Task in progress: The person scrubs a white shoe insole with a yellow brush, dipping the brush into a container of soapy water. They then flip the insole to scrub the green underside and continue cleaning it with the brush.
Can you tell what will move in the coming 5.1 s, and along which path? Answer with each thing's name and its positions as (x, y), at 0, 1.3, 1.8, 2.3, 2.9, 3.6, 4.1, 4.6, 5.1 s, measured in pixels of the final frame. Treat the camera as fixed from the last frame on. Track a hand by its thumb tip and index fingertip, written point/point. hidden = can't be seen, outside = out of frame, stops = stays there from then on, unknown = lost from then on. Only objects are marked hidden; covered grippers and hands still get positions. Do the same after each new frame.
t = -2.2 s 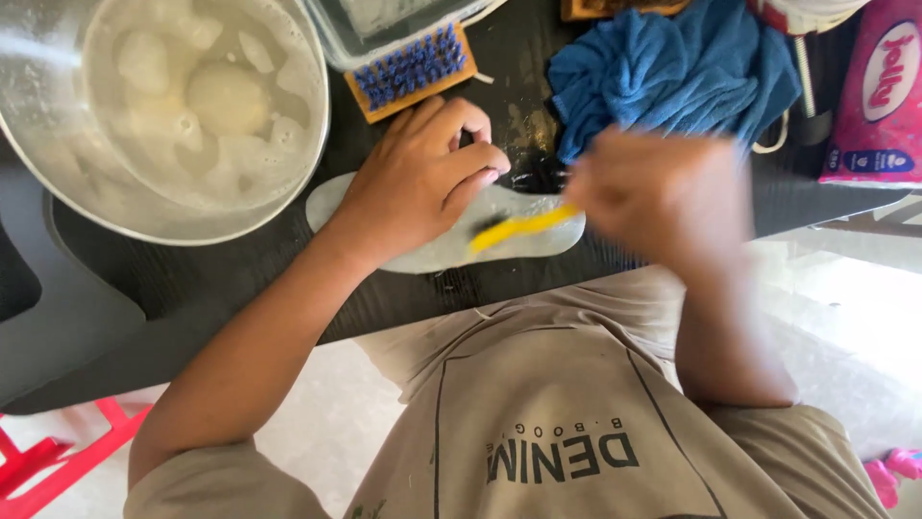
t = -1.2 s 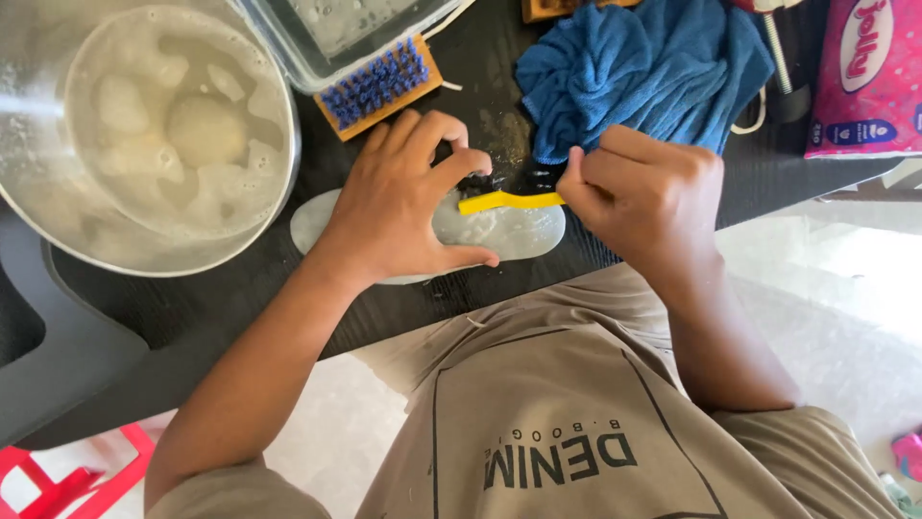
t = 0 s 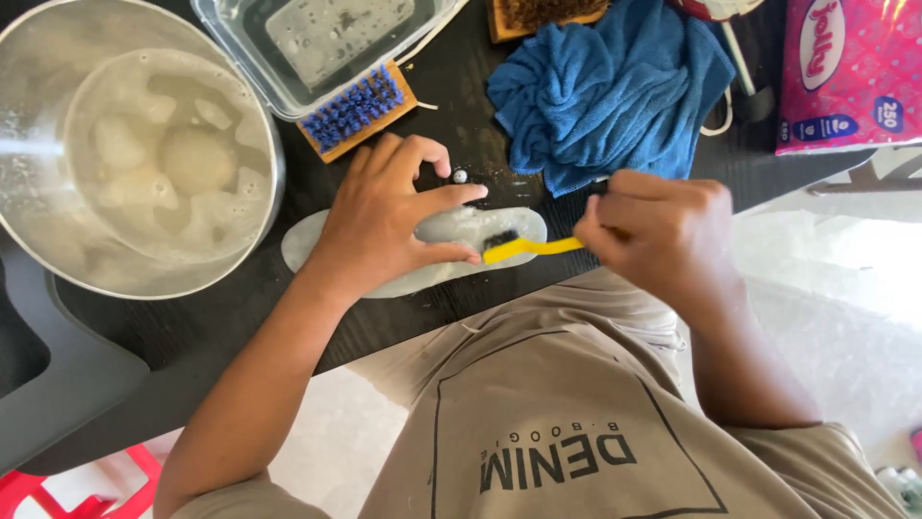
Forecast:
green and gray-white shoe insole: (429, 236) (446, 256) (449, 243) (456, 253) (459, 239) (454, 241) (448, 224) (448, 204) (448, 196)
yellow long-handled brush: (555, 247) (507, 121) (499, 144) (510, 118) (471, 153) (227, 154) outside outside outside
left hand: (481, 262)/(477, 194) (482, 277)/(473, 226) (510, 299)/(498, 282) (479, 237)/(464, 209) (472, 216)/(452, 179) (466, 200)/(454, 131) (447, 168)/(415, 139) (445, 151)/(419, 123) (442, 147)/(419, 125)
right hand: (598, 193)/(618, 242) (550, 156)/(539, 131) (530, 173)/(531, 153) (561, 158)/(535, 123) (509, 198)/(524, 173) (262, 162)/(259, 153) outside outside outside

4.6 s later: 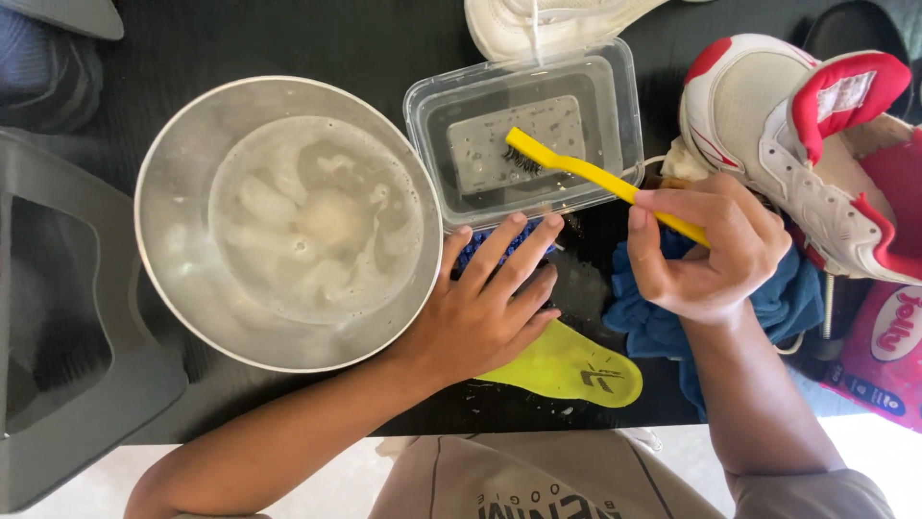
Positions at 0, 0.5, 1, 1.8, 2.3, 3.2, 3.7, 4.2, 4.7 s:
yellow long-handled brush: (605, 180) (604, 179) (600, 179) (595, 187) (594, 192) stops
right hand: (641, 201)/(646, 198) (639, 195)/(646, 198) (628, 192)/(642, 197) (621, 196)/(630, 205) (609, 198)/(624, 214) (606, 198)/(620, 214) (610, 195)/(623, 218) (610, 196)/(621, 215) (608, 200)/(617, 213)

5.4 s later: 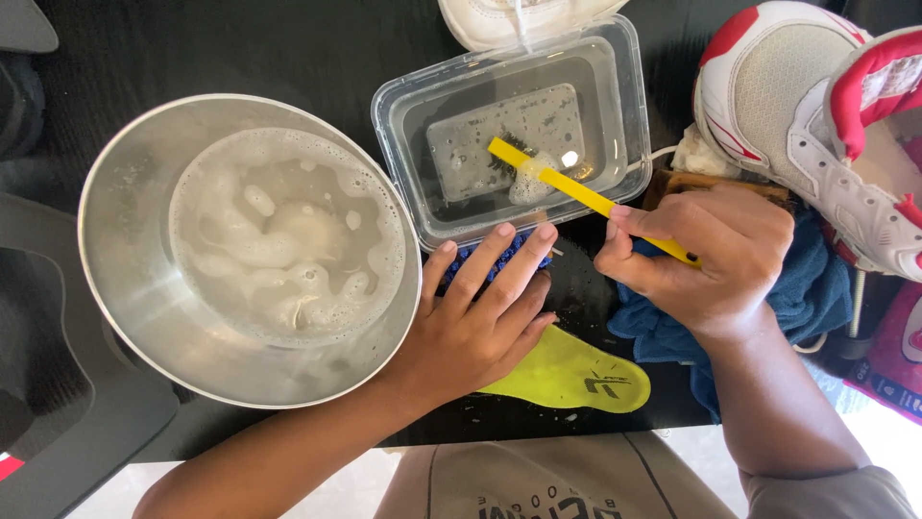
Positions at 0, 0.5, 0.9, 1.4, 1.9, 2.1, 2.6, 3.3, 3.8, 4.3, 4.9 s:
green and gray-white shoe insole: (547, 365) (548, 368) (549, 372) (549, 377) (554, 382) (552, 388) (550, 427) (532, 399) (522, 389) (523, 382) (511, 388)
yellow long-handled brush: (591, 199) (592, 199) (593, 201) (596, 205) (603, 204) (628, 194) (758, 354) (617, 417) (596, 432) (600, 440) (498, 441)
left hand: (553, 304)/(536, 281) (554, 309)/(537, 280) (557, 312)/(539, 283) (561, 316)/(541, 283) (561, 316)/(539, 290) (563, 323)/(538, 296) (556, 365)/(546, 346) (504, 417)/(485, 371) (507, 406)/(457, 343) (519, 409)/(449, 332) (529, 418)/(432, 343)
right hand: (611, 205)/(626, 223) (609, 204)/(626, 225) (614, 201)/(627, 230) (614, 205)/(628, 230) (626, 212)/(633, 228) (657, 225)/(661, 221) (785, 407)/(739, 362) (641, 452)/(656, 433) (639, 464)/(624, 447) (653, 466)/(628, 457) (553, 456)/(517, 457)

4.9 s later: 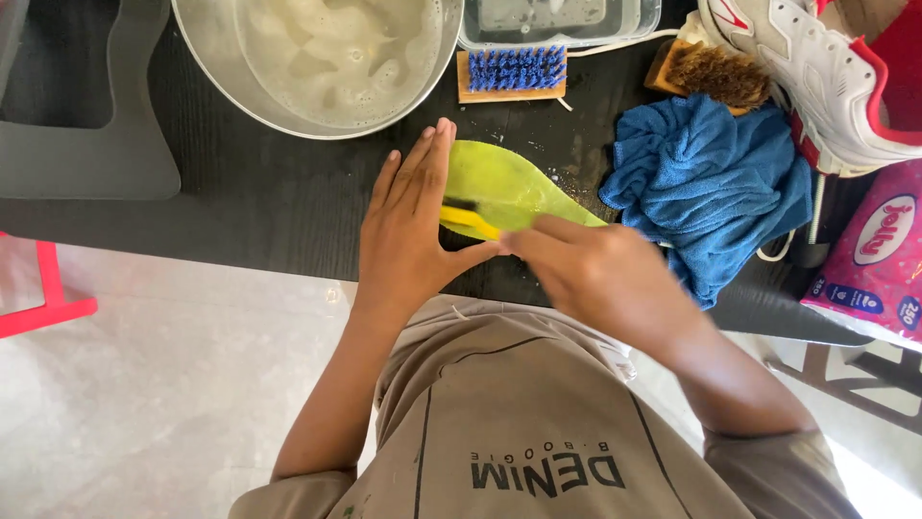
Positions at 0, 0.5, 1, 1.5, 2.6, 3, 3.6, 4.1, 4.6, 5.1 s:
yellow long-handled brush: (490, 231) (495, 228) (506, 229) (525, 248) (481, 212) (475, 223) (521, 226) (511, 214) (508, 201) (447, 202)
left hand: (517, 246)/(446, 129) (517, 252)/(426, 122) (517, 251)/(423, 121) (515, 244)/(421, 115) (512, 247)/(425, 119) (505, 237)/(430, 121) (509, 249)/(422, 118) (510, 251)/(420, 120) (487, 224)/(410, 158) (476, 219)/(405, 154)
right hand: (538, 250)/(504, 249) (546, 249)/(513, 241) (547, 250)/(524, 245) (563, 283)/(535, 266) (537, 242)/(504, 208) (555, 262)/(490, 225) (567, 250)/(539, 233) (543, 239)/(527, 219) (540, 220)/(524, 203) (498, 232)/(462, 209)

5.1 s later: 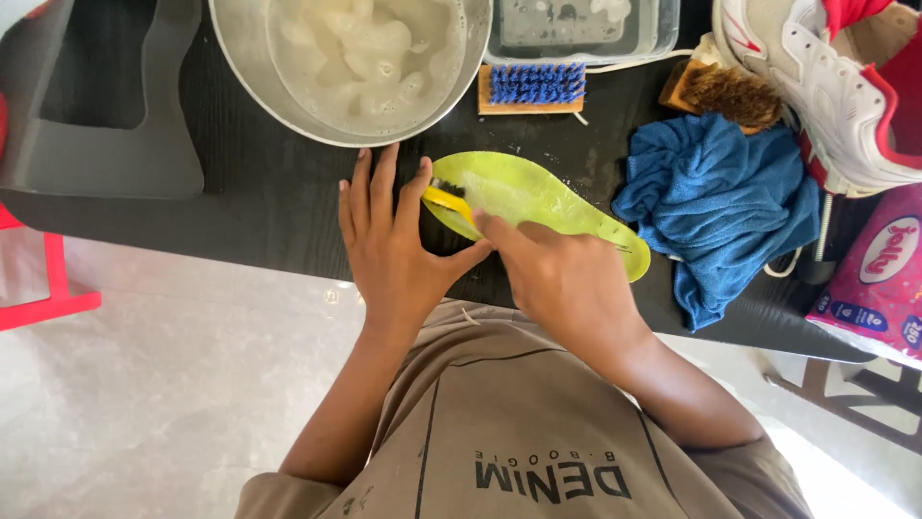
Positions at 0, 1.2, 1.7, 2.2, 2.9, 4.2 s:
green and gray-white shoe insole: (533, 208) (516, 188) (521, 201) (515, 193) (525, 213) (519, 211)
yellow long-handled brush: (467, 212) (474, 199) (492, 236) (489, 201) (535, 195) (518, 200)
left hand: (494, 229)/(427, 164) (501, 234)/(394, 145) (494, 230)/(402, 147) (500, 234)/(426, 153) (501, 233)/(432, 163) (503, 237)/(434, 157)
right hand: (516, 242)/(481, 219) (516, 223)/(489, 198) (527, 256)/(511, 240) (533, 222)/(502, 202) (556, 208)/(544, 201) (556, 224)/(531, 201)

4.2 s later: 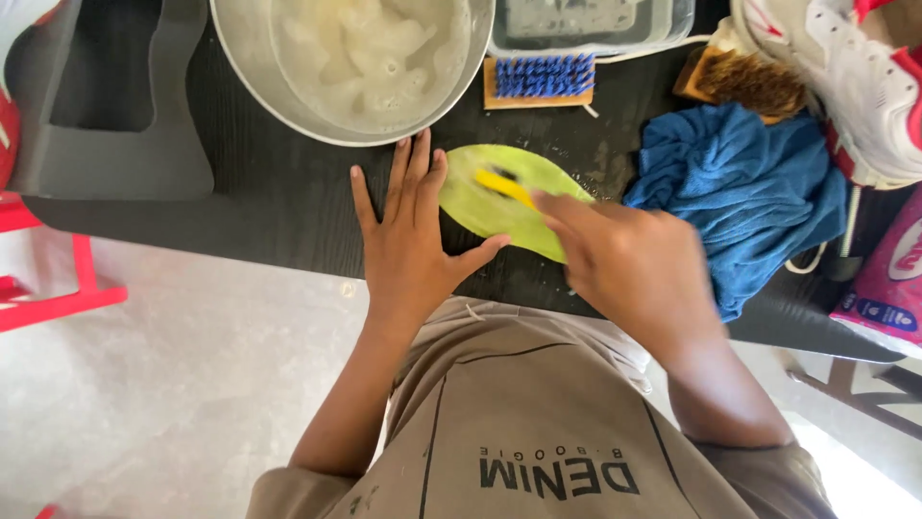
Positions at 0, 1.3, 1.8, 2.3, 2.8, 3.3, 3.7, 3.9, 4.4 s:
green and gray-white shoe insole: (527, 208) (552, 208) (551, 208) (547, 208) (543, 212) stops
yellow long-handled brush: (526, 198) (573, 242) (633, 260) (617, 235) (580, 199) (548, 189) (556, 188) (600, 202) (604, 249)
left hand: (510, 235)/(439, 154) (478, 214)/(484, 163) (480, 218)/(476, 157) (480, 218)/(469, 157) (478, 222)/(468, 158) (475, 220)/(469, 154) (471, 212)/(468, 153) (474, 216)/(471, 155) (484, 220)/(480, 156)
right hand: (565, 221)/(538, 199) (608, 259)/(581, 248) (659, 273)/(640, 255) (634, 245)/(625, 235) (602, 209)/(589, 196) (562, 202)/(551, 185) (581, 205)/(571, 194) (619, 217)/(606, 197) (629, 259)/(608, 245)

